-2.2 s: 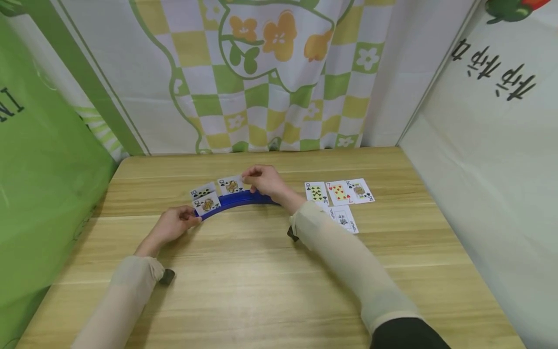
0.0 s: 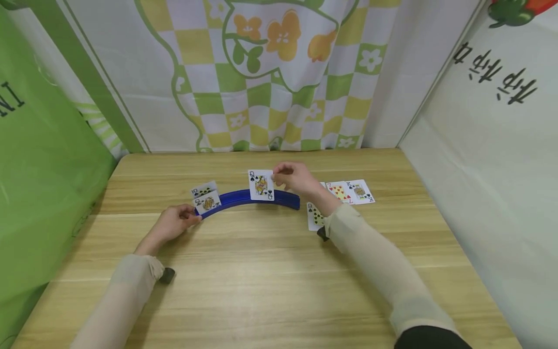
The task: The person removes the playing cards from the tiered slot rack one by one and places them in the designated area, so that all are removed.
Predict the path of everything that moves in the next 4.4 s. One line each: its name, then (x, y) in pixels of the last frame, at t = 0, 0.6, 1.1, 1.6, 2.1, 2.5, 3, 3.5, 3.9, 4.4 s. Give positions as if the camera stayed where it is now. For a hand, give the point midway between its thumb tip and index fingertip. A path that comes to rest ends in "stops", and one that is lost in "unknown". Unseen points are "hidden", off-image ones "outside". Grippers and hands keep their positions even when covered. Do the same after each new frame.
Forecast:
queen of spades card: (262, 185) (278, 187) (293, 187) (311, 189) (327, 190) (341, 193) (350, 196) (362, 202) (368, 208) (370, 217)
right hand: (276, 176) (294, 177) (308, 178) (325, 179) (342, 179) (355, 181) (365, 185) (374, 189) (378, 195) (378, 202)

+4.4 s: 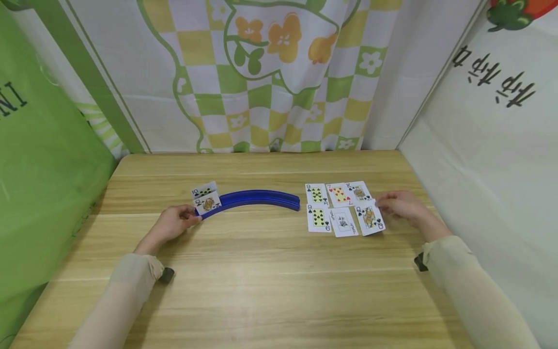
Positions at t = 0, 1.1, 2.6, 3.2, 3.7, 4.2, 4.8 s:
right hand: (378, 203) (380, 211) (343, 192) (321, 191) (305, 193) (288, 194) (273, 195)

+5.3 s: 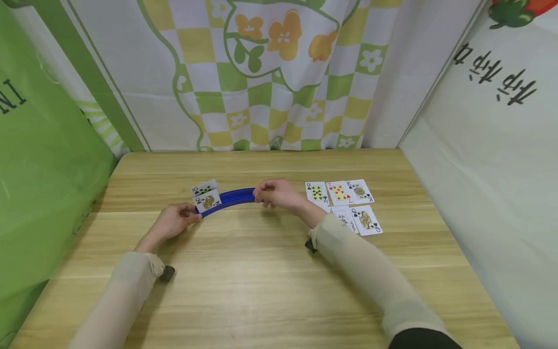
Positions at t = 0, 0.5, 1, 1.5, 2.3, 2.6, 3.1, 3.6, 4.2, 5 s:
queen of clubs card: (208, 202) (208, 202) (208, 202) (208, 202) (206, 202) (207, 202) (208, 203) (217, 199) (237, 196) (263, 201)
right hand: (259, 194) (248, 193) (237, 194) (229, 193) (221, 192) (220, 192) (222, 193) (231, 188) (251, 184) (276, 187)

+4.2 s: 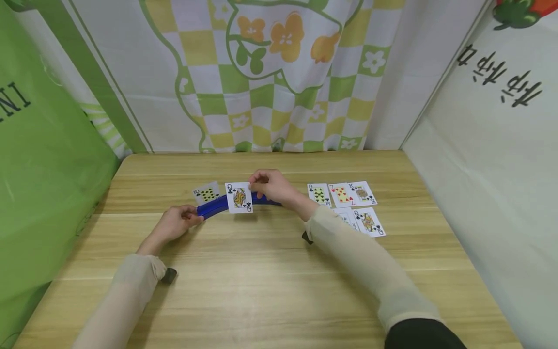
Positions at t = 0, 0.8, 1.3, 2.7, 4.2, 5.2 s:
queen of clubs card: (239, 198) (264, 203) (281, 207) (319, 238) (329, 252) (326, 256)
right hand: (253, 186) (278, 189) (294, 194) (331, 220) (342, 238) (336, 230)

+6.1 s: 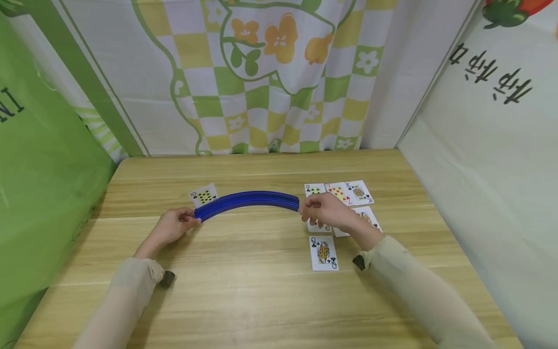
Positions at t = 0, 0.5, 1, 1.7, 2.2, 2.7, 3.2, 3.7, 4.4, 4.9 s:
right hand: (304, 212) (284, 202) (275, 198) (262, 192) (254, 189) (245, 188) (235, 187) (225, 186) (218, 185) (218, 185)

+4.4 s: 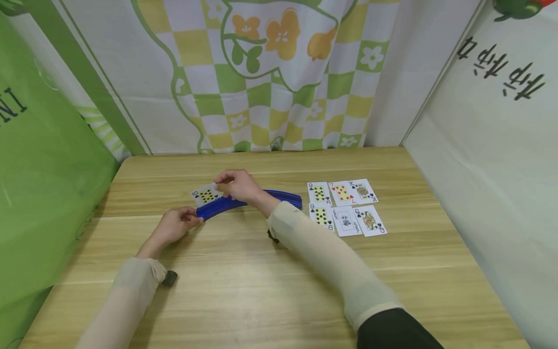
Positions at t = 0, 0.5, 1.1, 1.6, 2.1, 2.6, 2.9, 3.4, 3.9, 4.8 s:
ten of spades card: (207, 195) (208, 193) (211, 194) (224, 199) (237, 203) (255, 205) (265, 206) (282, 208) (299, 211) (325, 218)
right hand: (219, 185) (219, 184) (223, 182) (235, 185) (247, 188) (266, 190) (276, 191) (293, 194) (311, 194) (337, 203)

